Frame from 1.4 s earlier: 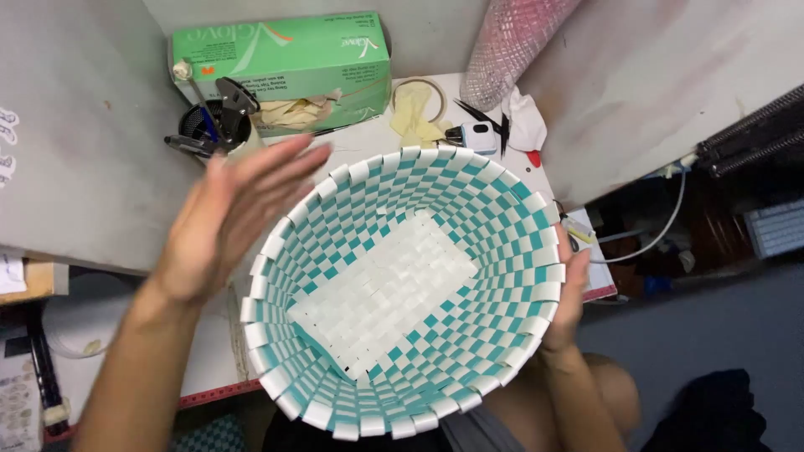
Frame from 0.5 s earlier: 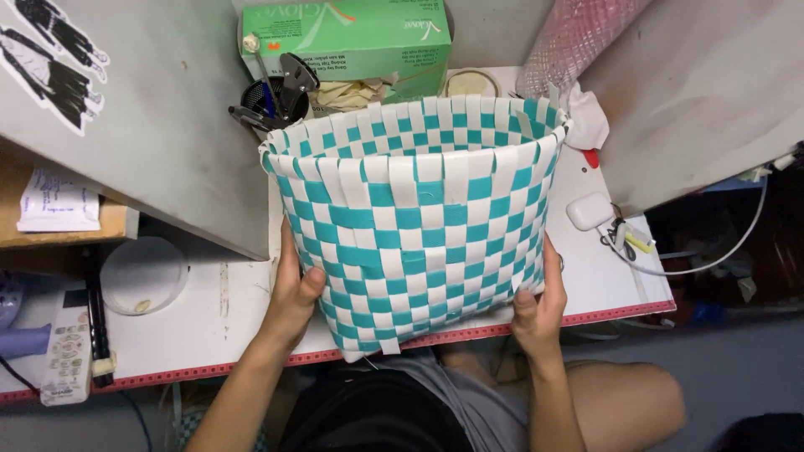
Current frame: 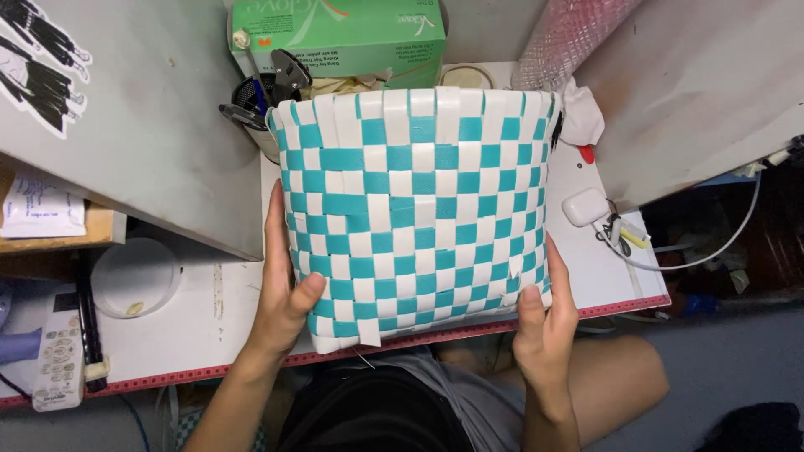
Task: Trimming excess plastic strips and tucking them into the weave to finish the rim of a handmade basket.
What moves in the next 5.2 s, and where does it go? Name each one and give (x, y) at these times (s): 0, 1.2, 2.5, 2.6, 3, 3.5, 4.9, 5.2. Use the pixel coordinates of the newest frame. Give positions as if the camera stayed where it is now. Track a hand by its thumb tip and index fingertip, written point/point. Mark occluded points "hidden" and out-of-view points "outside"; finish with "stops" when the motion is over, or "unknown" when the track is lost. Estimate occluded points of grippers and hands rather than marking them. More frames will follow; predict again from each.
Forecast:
teal and white woven basket: (415, 216) (405, 196) (416, 192) (415, 197) (415, 195) (412, 187) (442, 198) (440, 196)
metal scissors: hidden (533, 236) (592, 285) (602, 291) (575, 298) (542, 285) (531, 311) (522, 319)
left hand: (316, 275)/(277, 187) (410, 301)/(393, 237) (448, 285)/(420, 226) (444, 290)/(420, 233) (432, 292)/(419, 233) (421, 293)/(411, 236) (457, 286)/(458, 289) (443, 289)/(452, 294)
right hand: (529, 286)/(547, 238) (469, 418)/(445, 363) (613, 330)/(624, 317) (620, 333)/(635, 320) (570, 320)/(597, 302) (568, 303)/(583, 288) (550, 353)/(569, 322) (543, 361)/(567, 333)

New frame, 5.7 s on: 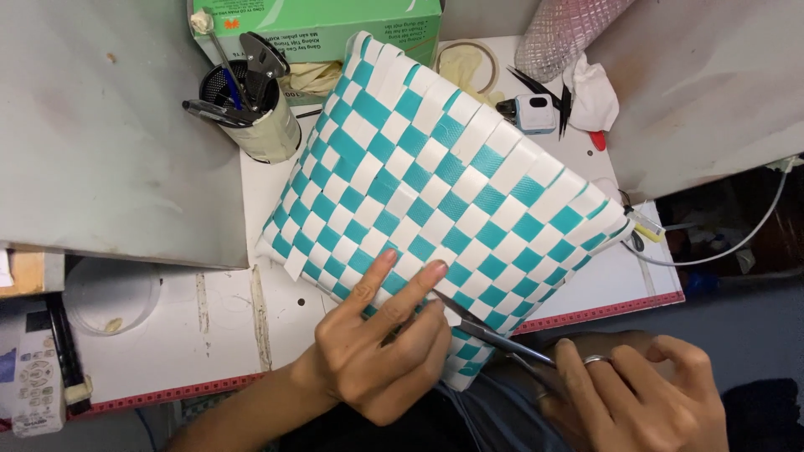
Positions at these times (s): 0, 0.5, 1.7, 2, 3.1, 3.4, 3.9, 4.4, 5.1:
teal and white woven basket: (435, 208) (430, 207) (429, 205) (430, 206) (448, 171) (454, 165) (464, 171) (461, 164) (467, 170)
metal scissors: (520, 350) (514, 354) (503, 351) (497, 352) (508, 359) (499, 363) (532, 364) (574, 328) (555, 335)
left hand: (439, 324)/(450, 330) (401, 306)/(435, 323) (359, 338)/(441, 343) (369, 345)/(439, 350) (267, 240)/(262, 225) (444, 310)/(451, 276) (478, 292)/(471, 277) (512, 274)/(493, 263) (468, 275)/(473, 283)
right hand: (546, 378)/(565, 356) (535, 378)/(566, 362) (541, 363)/(557, 353) (520, 379)/(550, 357) (541, 373)/(544, 346) (545, 377)/(541, 358) (570, 389)/(575, 360) (583, 355)/(598, 342) (579, 374)/(591, 348)

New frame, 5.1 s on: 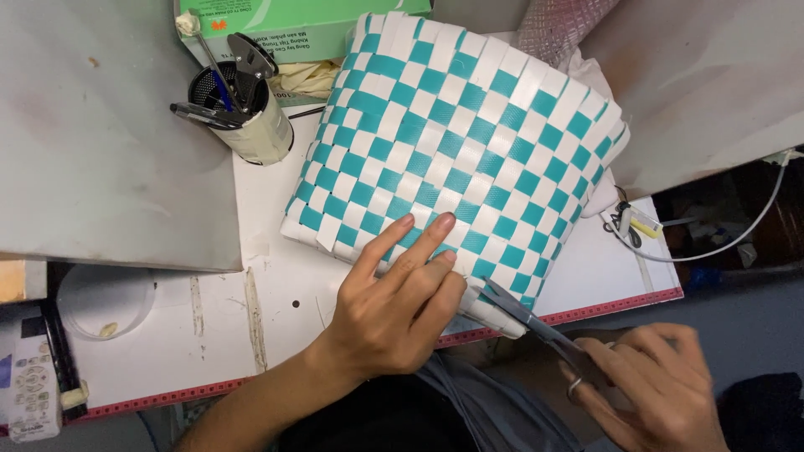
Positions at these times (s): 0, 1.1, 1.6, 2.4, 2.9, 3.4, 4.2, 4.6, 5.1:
teal and white woven basket: (452, 168) (452, 172) (471, 165) (472, 159) (473, 161) (476, 164) (479, 168) (483, 167) (489, 165)
metal scissors: (549, 334) (520, 339) (513, 341) (521, 345) (523, 345) (528, 350) (530, 349) (518, 371) (524, 363)
left hand: (454, 275)/(460, 283) (439, 271)/(447, 281) (430, 274)/(447, 292) (418, 251)/(398, 244) (470, 280)/(457, 185) (466, 275)/(474, 191) (464, 286)/(464, 187) (466, 282)/(469, 193) (463, 274)/(464, 190)
right hand: (573, 373)/(585, 347) (565, 370)/(571, 368) (538, 376)/(556, 363) (557, 379)/(564, 359) (555, 381)/(564, 361) (560, 387)/(567, 364) (563, 394)/(569, 381) (573, 444)/(551, 446) (539, 425)/(535, 434)

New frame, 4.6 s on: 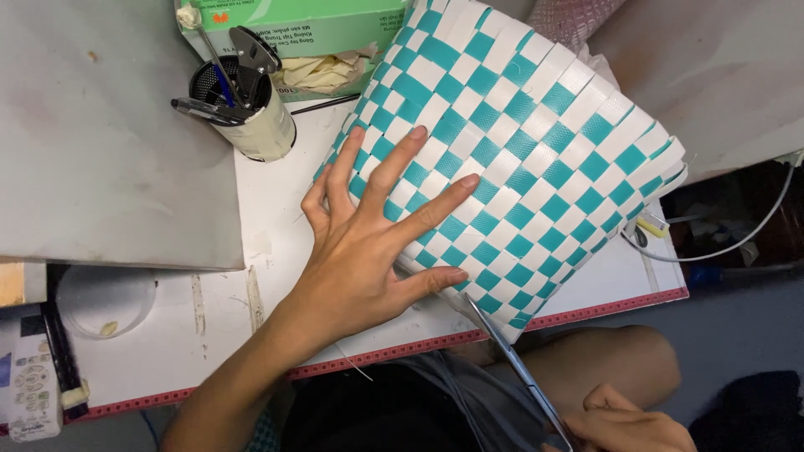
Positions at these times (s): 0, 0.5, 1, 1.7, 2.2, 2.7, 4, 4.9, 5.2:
teal and white woven basket: (487, 161) (494, 159) (508, 167) (523, 165) (507, 180) (505, 185) (510, 182) (507, 184) (489, 146)
metal scissors: (519, 368) (526, 359) (543, 350) (556, 335) (552, 334) (548, 336) (550, 341) (549, 338) (562, 328)
left hand: (469, 278)/(472, 187) (466, 270)/(467, 184) (452, 246)/(458, 191) (467, 168)/(471, 132) (515, 68)/(522, 28) (500, 96)/(470, 61) (495, 101)/(451, 74) (499, 105)/(472, 64) (515, 233)/(511, 195)
right hand: (574, 441)/(552, 442) (541, 422)/(537, 431) (559, 404)/(553, 404) (567, 394)/(568, 381) (561, 384)/(562, 382) (552, 387)/(559, 411) (564, 389)/(577, 440) (574, 377)/(572, 395) (554, 371)/(563, 401)

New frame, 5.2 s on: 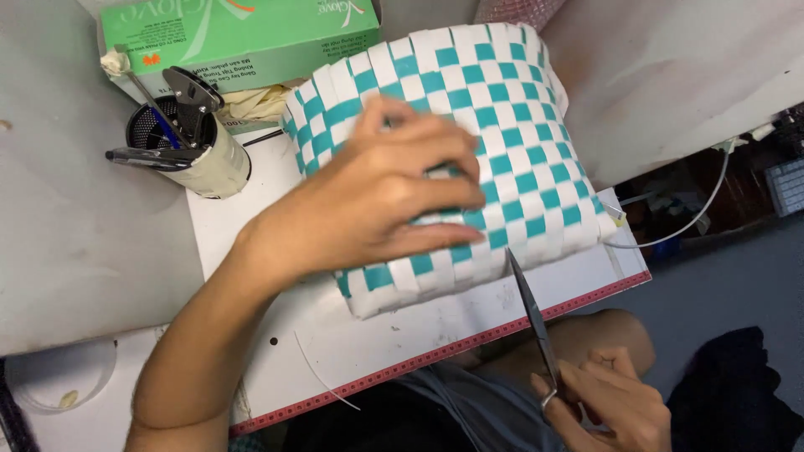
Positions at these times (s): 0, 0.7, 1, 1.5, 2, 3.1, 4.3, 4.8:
teal and white woven basket: (446, 167) (442, 171) (443, 188) (439, 197) (437, 200) (437, 199) (435, 206) (441, 174)
metal scissors: (539, 329) (531, 311) (527, 313) (522, 324) (518, 335) (576, 321) (506, 315) (596, 298)
left hand: (480, 249)/(473, 212) (464, 191)/(462, 204) (419, 211)/(456, 214) (404, 230)/(451, 238) (433, 226)/(447, 245) (443, 215)/(432, 199) (376, 223)/(368, 241) (312, 170)/(319, 187)
right hand: (536, 372)/(548, 401) (542, 353)/(548, 360) (543, 361)/(552, 351) (547, 372)/(549, 365) (544, 374)/(538, 368) (597, 368)/(611, 382) (538, 354)/(541, 333) (563, 310)/(571, 295)

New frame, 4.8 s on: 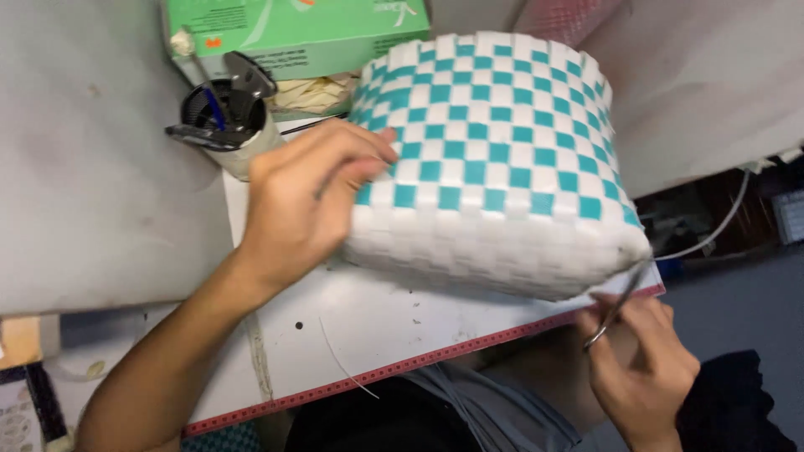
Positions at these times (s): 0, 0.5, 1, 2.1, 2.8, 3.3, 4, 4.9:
teal and white woven basket: (487, 169) (516, 170) (519, 177) (466, 114) (356, 117) (352, 122) (357, 129) (370, 132)
metal scissors: (622, 301) (731, 261) (780, 236) (720, 230) (507, 221) (470, 245) (480, 246) (480, 246)
left hand: (377, 155)/(383, 171) (316, 113)/(335, 139) (350, 138)/(353, 119) (404, 270)/(335, 80) (430, 305)/(380, 194) (417, 308)/(404, 206) (438, 299)/(435, 207) (454, 313)/(435, 212)
right hand: (587, 311)/(597, 297) (670, 302)/(653, 238) (706, 243)/(688, 201) (596, 257)/(591, 205) (500, 264)/(516, 254) (474, 279)/(473, 253) (439, 281)/(436, 287) (466, 296)/(466, 298)

